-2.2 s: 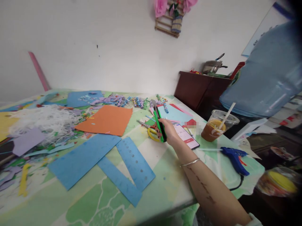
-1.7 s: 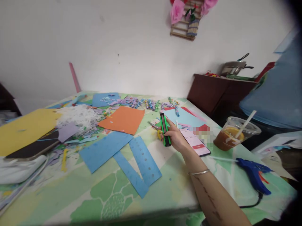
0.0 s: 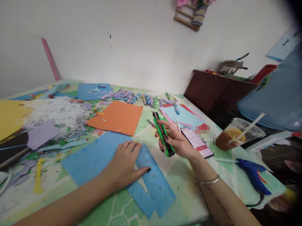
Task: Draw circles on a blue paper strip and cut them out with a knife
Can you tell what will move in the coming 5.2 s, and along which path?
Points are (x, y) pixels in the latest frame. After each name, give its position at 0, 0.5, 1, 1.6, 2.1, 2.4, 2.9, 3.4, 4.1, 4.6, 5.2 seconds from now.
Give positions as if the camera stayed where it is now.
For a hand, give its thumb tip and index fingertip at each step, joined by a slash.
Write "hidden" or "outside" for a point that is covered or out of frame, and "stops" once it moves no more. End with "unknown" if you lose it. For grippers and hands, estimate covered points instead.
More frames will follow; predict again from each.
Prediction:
green utility knife: (163, 134) (181, 131) (163, 138) (161, 140) (159, 141) (159, 141) (163, 142) (170, 139) (171, 144) stops
blue paper strip with drawn circles: (155, 179) (160, 187) (157, 183) (157, 183) (157, 183) (157, 183) (157, 183) (158, 185) stops
left hand: (148, 165)/(144, 147) (150, 173)/(146, 155) (145, 162)/(138, 157) (143, 149)/(139, 154) (144, 150)/(137, 155) (146, 151)/(138, 156) (143, 149)/(142, 154) (141, 161)/(138, 156) (141, 163)/(140, 158) (142, 163)/(139, 159) (144, 160)/(138, 163)
right hand: (165, 138)/(158, 122) (168, 128)/(170, 129) (153, 140)/(149, 135) (164, 127)/(151, 136) (161, 132)/(150, 139) (160, 133)/(151, 139) (146, 149)/(145, 146) (148, 150)/(150, 143) (147, 154)/(143, 153) stops

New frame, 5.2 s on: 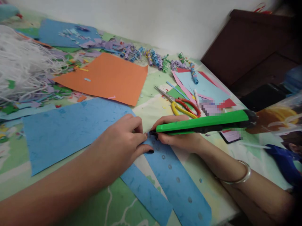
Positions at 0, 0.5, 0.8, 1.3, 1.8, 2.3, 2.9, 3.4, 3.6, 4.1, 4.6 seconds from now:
green utility knife: (203, 124) (205, 123) (203, 124) (201, 123) (198, 121) (201, 124) (200, 137) (200, 147) (199, 128) (235, 123) (197, 135)
blue paper strip with drawn circles: (176, 176) (176, 176) (177, 176) (183, 161) (177, 156) (177, 154) (175, 156) (172, 161) (173, 158) (172, 154) (162, 153)
left hand: (154, 143)/(144, 145) (151, 143)/(143, 146) (148, 169)/(145, 148) (166, 157)/(146, 152) (146, 151)/(142, 146) (146, 146)/(142, 147) (140, 121)/(148, 123) (142, 130)/(140, 136) (142, 129)/(145, 130) (140, 144)/(139, 137) (134, 142)/(129, 144)
right hand: (158, 137)/(152, 134) (158, 137)/(153, 134) (157, 138)/(153, 135) (158, 135)/(160, 140) (155, 134)/(161, 138) (157, 133)/(163, 138) (157, 138)/(158, 140) (153, 151)/(152, 152) (153, 142)/(157, 145) (171, 113)/(177, 125) (144, 158)/(154, 159)

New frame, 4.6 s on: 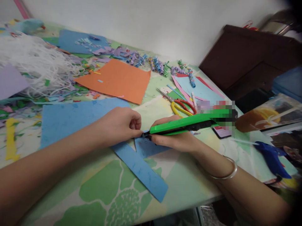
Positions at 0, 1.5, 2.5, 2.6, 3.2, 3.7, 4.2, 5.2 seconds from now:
green utility knife: (190, 124) (188, 128) (192, 133) (192, 132) (195, 141) (185, 148) (182, 152) (188, 130)
blue paper strip with drawn circles: (163, 141) (162, 138) (162, 138) (162, 138) (163, 138) (161, 133) (158, 124) (151, 121)
left hand: (140, 132)/(136, 133) (136, 134)/(134, 134) (136, 136)/(134, 135) (137, 135)/(133, 135) (138, 132)/(136, 135) (143, 139)/(130, 139) (143, 139)/(137, 134) (138, 134)/(135, 131)
right hand: (149, 141)/(157, 143) (148, 144)/(152, 147) (150, 143)/(155, 147) (150, 143)/(156, 147) (150, 148)/(154, 152) (147, 156)/(148, 157) (148, 154)/(154, 157) (148, 143)/(154, 146)

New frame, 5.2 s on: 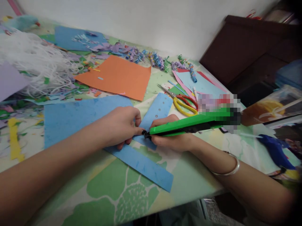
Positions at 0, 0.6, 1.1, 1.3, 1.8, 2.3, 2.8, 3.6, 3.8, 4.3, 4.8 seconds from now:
green utility knife: (193, 124) (197, 126) (196, 120) (196, 120) (198, 120) (199, 120) (204, 124) (205, 125) (203, 118) (199, 115) (201, 115)
blue paper strip with drawn circles: (154, 117) (153, 115) (146, 117) (146, 117) (146, 117) (147, 117) (147, 117) (145, 116) stops
left hand: (141, 130)/(138, 128) (142, 133)/(135, 136) (143, 137)/(138, 139) (145, 139)/(140, 137) (146, 138)/(139, 138) (145, 139)/(139, 137) (148, 141)/(140, 136) (146, 139)/(140, 140) (147, 142)/(142, 142) (152, 136)/(161, 120) (152, 135)/(160, 120)
right hand: (152, 139)/(159, 141) (154, 138)/(158, 141) (157, 138)/(157, 140) (158, 137)/(158, 140) (157, 137)/(160, 140) (158, 137)/(159, 140) (158, 137)/(160, 142) (161, 136)/(162, 141) (163, 136)/(166, 137) (163, 133)/(168, 134) (164, 132)/(168, 134)

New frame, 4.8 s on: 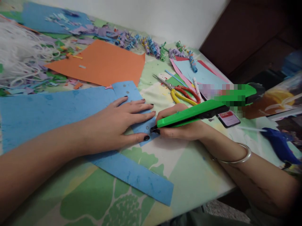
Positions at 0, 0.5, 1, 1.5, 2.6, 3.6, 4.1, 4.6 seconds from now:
green utility knife: (205, 109) (211, 112) (213, 112) (213, 112) (216, 106) (213, 108) (210, 105) (210, 106)
blue paper strip with drawn circles: (135, 110) (135, 111) (135, 110) (135, 111) (126, 111) (111, 124) stops
left hand: (146, 134)/(156, 115) (146, 135)/(155, 116) (147, 135)/(156, 115) (146, 134)/(155, 116) (153, 135)/(155, 113) (152, 137)/(141, 117) (159, 138)/(152, 121) (156, 137)/(152, 121)
right hand: (160, 130)/(165, 133) (160, 130)/(164, 135) (161, 130)/(168, 134) (162, 130)/(166, 135) (160, 127)/(166, 129) (162, 124)/(164, 126) (161, 124)/(171, 125) (161, 124)/(169, 126)

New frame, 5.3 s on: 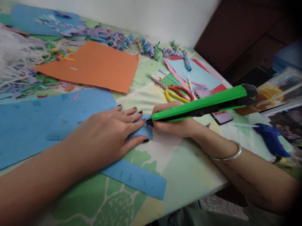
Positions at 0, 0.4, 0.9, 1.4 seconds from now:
blue paper strip with drawn circles: (102, 126) (102, 126) (97, 138) (97, 138)
left hand: (150, 137)/(145, 122) (149, 137)/(146, 121) (148, 135)/(138, 126) (148, 136)/(143, 123)

